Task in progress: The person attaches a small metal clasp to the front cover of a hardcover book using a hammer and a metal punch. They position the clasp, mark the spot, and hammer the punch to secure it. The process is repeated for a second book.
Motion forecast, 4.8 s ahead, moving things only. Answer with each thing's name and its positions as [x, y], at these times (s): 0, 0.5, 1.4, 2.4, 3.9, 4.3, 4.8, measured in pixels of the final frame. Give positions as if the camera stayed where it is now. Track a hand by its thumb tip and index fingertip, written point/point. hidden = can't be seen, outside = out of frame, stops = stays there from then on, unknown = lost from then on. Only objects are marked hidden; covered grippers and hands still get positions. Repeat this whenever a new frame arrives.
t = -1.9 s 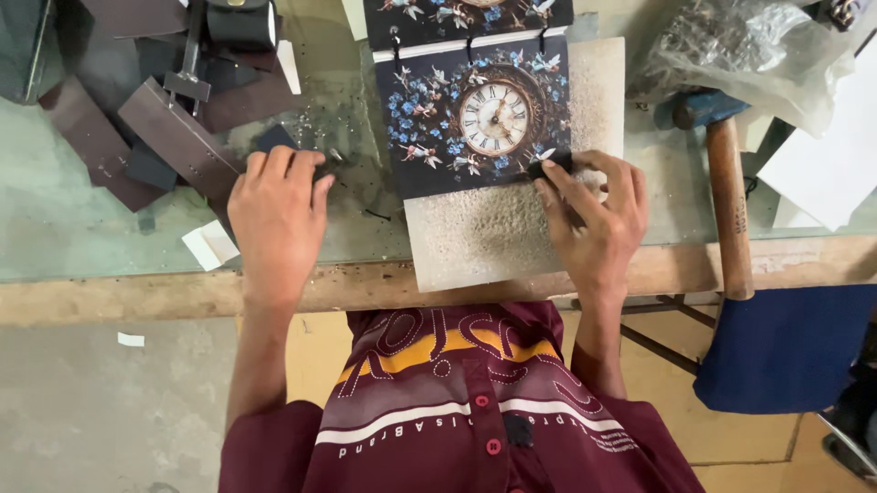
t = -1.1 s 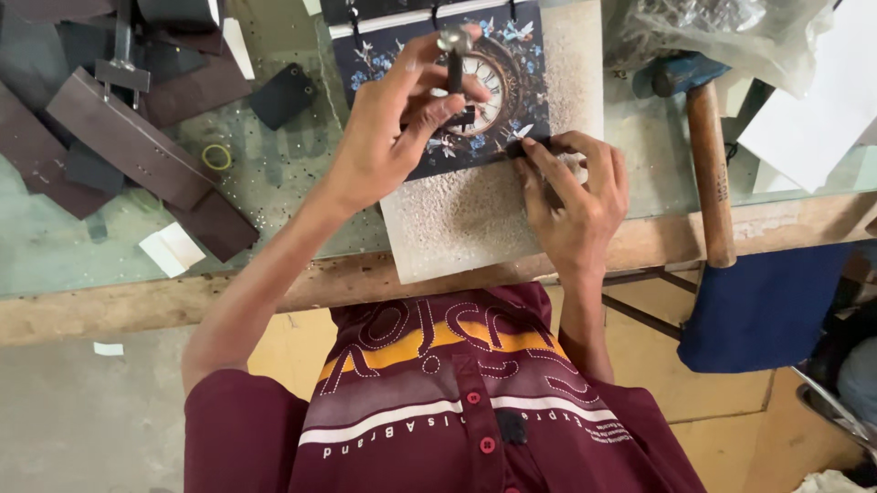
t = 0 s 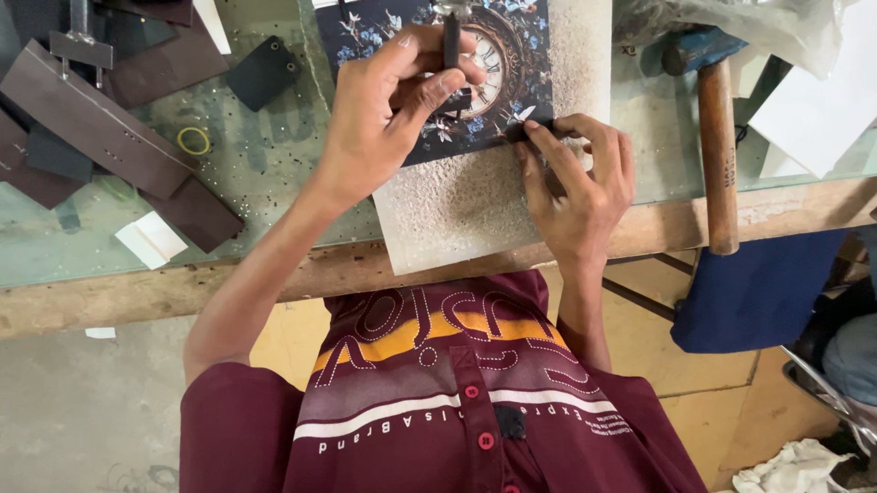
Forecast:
metal punch: [452, 52] [450, 55] [457, 80] [457, 80] [469, 95] [461, 109] [472, 121]
blue-headed hammer with wooden handle: [717, 130] [717, 130] [717, 130] [717, 130] [726, 164] [612, 207] [610, 199]
left hand: [461, 79]/[468, 46] [460, 80]/[460, 54] [461, 97]/[464, 76] [459, 97]/[463, 79] [459, 117]/[463, 85] [463, 120]/[462, 92] [470, 135]/[472, 104]
right hand: [529, 150]/[533, 125] [529, 153]/[534, 125] [528, 149]/[536, 125] [529, 147]/[536, 123] [722, 163]/[685, 165] [617, 233]/[619, 224] [621, 252]/[622, 238]

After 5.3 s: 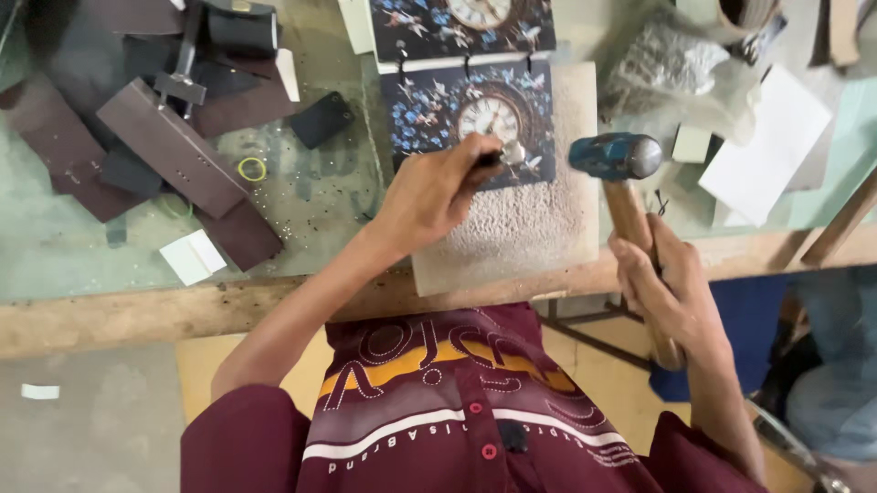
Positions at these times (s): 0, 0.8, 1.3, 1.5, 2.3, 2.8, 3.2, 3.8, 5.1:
metal punch: [496, 157] [480, 174] [339, 124] [312, 150] hidden hidden [284, 190] stops
blue-headed hammer with wooden handle: [633, 230] [669, 216] stops
hardcover book with clock cover: [466, 74] [466, 74] [466, 74] [466, 74] [466, 74] [466, 74] [466, 74] [470, 86] [580, 231]
left hand: [488, 172]/[496, 148] [486, 168]/[488, 158] [375, 137]/[369, 131] [327, 160]/[313, 147] [363, 131]/[365, 53] [357, 139]/[360, 58] [373, 193]/[353, 144] [405, 193]/[396, 157] [532, 285]/[501, 205]
right hand: [621, 244]/[627, 249] [543, 204]/[583, 147] [510, 200]/[529, 148] [522, 257]/[550, 182] [548, 254]/[613, 206] [548, 258]/[606, 207] [553, 254]/[592, 203] [496, 193]/[496, 148] [619, 297]/[739, 278]

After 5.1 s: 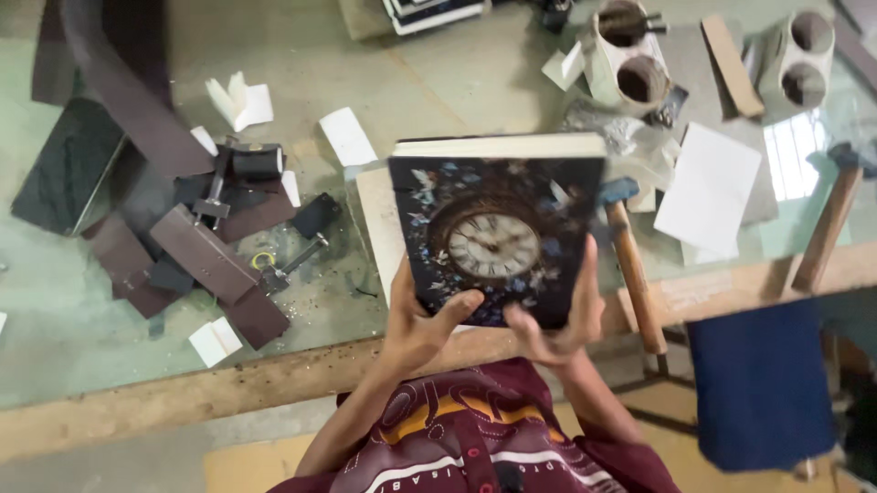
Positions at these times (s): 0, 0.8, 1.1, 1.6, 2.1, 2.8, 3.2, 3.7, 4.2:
hardcover book with clock cover: [495, 236] [445, 234] [451, 238] [455, 238] [455, 239] [450, 238] [442, 233] [574, 118] outside
left hand: [473, 285]/[444, 232] [439, 253]/[410, 218] [437, 251]/[412, 222] [443, 251]/[424, 226] [443, 253]/[423, 228] [439, 250]/[417, 224] [428, 242]/[410, 217] [377, 325]/[360, 312] [350, 352]/[335, 341]
right hand: [533, 279]/[600, 242] [513, 285]/[544, 240] [504, 276]/[532, 230] [499, 277]/[526, 242] [496, 266]/[522, 244] [492, 270]/[516, 248] [491, 279]/[511, 235] [627, 176]/[662, 150] outside

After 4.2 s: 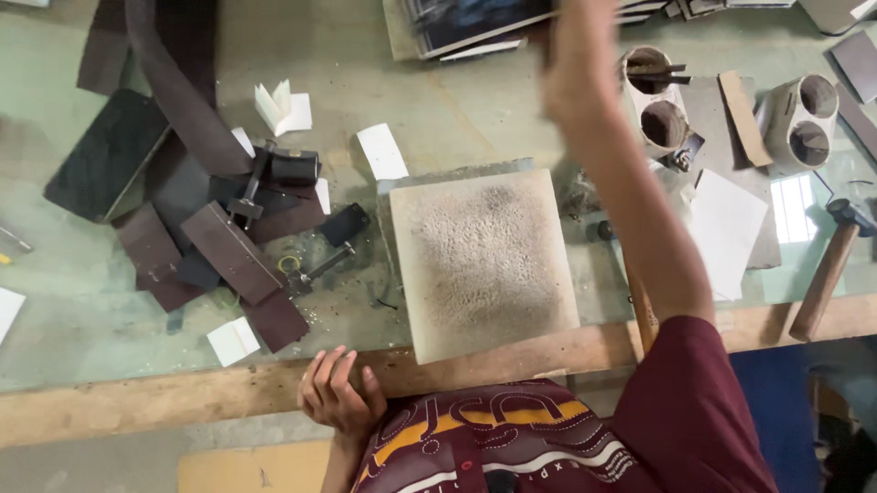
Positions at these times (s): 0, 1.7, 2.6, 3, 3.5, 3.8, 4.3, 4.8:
hardcover book with clock cover: [477, 19] outside outside hidden hidden hidden hidden hidden
hardcover book with clock cover: hidden hidden [679, 44] [572, 311] [500, 265] [480, 253] [492, 237] [484, 238]
left hand: [362, 363]/[349, 351] [364, 375]/[359, 362] [381, 352]/[373, 350] [538, 324]/[512, 272] [421, 249]/[421, 225] [371, 258]/[383, 241] [365, 266]/[382, 256] [396, 263]/[385, 245]

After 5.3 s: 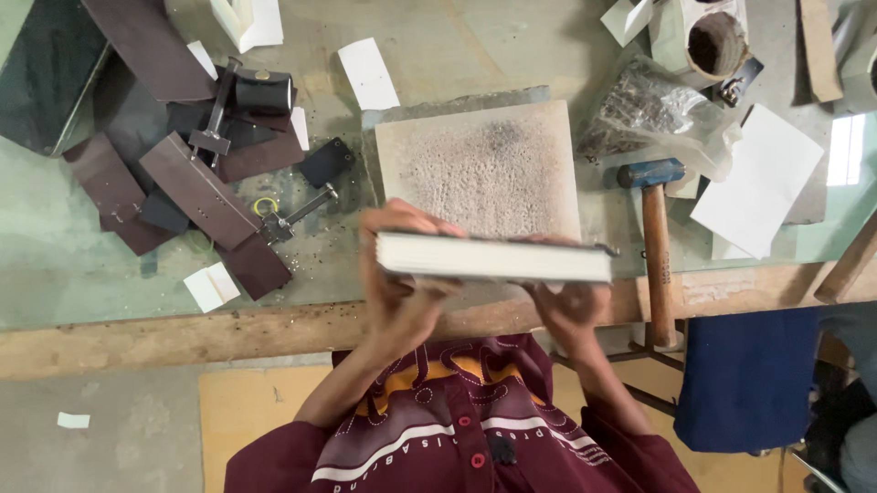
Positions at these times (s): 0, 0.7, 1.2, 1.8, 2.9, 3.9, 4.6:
hardcover book with clock cover: [493, 259] [532, 274] [519, 277] [512, 253] [537, 287] [511, 261] [478, 247]
left hand: [452, 265]/[426, 231] [495, 286]/[469, 250] [491, 284]/[464, 251] [439, 257]/[447, 228] [516, 311]/[495, 270] [441, 270]/[447, 237] [436, 225]/[410, 181]
right hand: [520, 278]/[548, 241] [519, 270]/[522, 239] [521, 271]/[522, 242] [590, 275]/[594, 251] [532, 288]/[528, 256] [599, 281]/[603, 264] [543, 305]/[563, 267]

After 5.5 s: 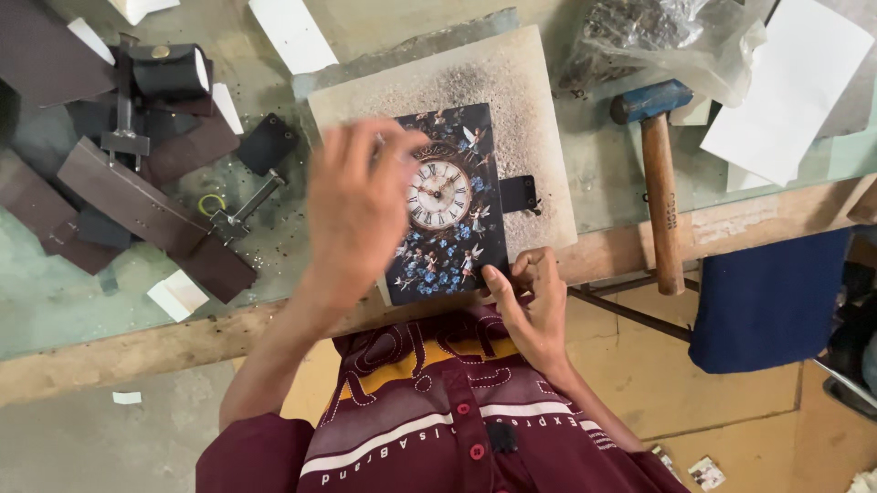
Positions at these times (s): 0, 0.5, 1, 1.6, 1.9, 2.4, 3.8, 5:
left hand: [424, 167]/[420, 142] [479, 229]/[457, 195] [473, 230]/[461, 207] [459, 223]/[457, 206] [464, 237]/[456, 210] [466, 230]/[454, 220] [462, 225]/[458, 222] [461, 225]/[461, 222]
right hand: [490, 270]/[518, 273] [524, 229]/[543, 182] [505, 237]/[517, 185] [477, 258]/[492, 205] [478, 267]/[488, 208] [469, 260]/[489, 209] [575, 198]/[589, 166] [569, 209]/[587, 168]

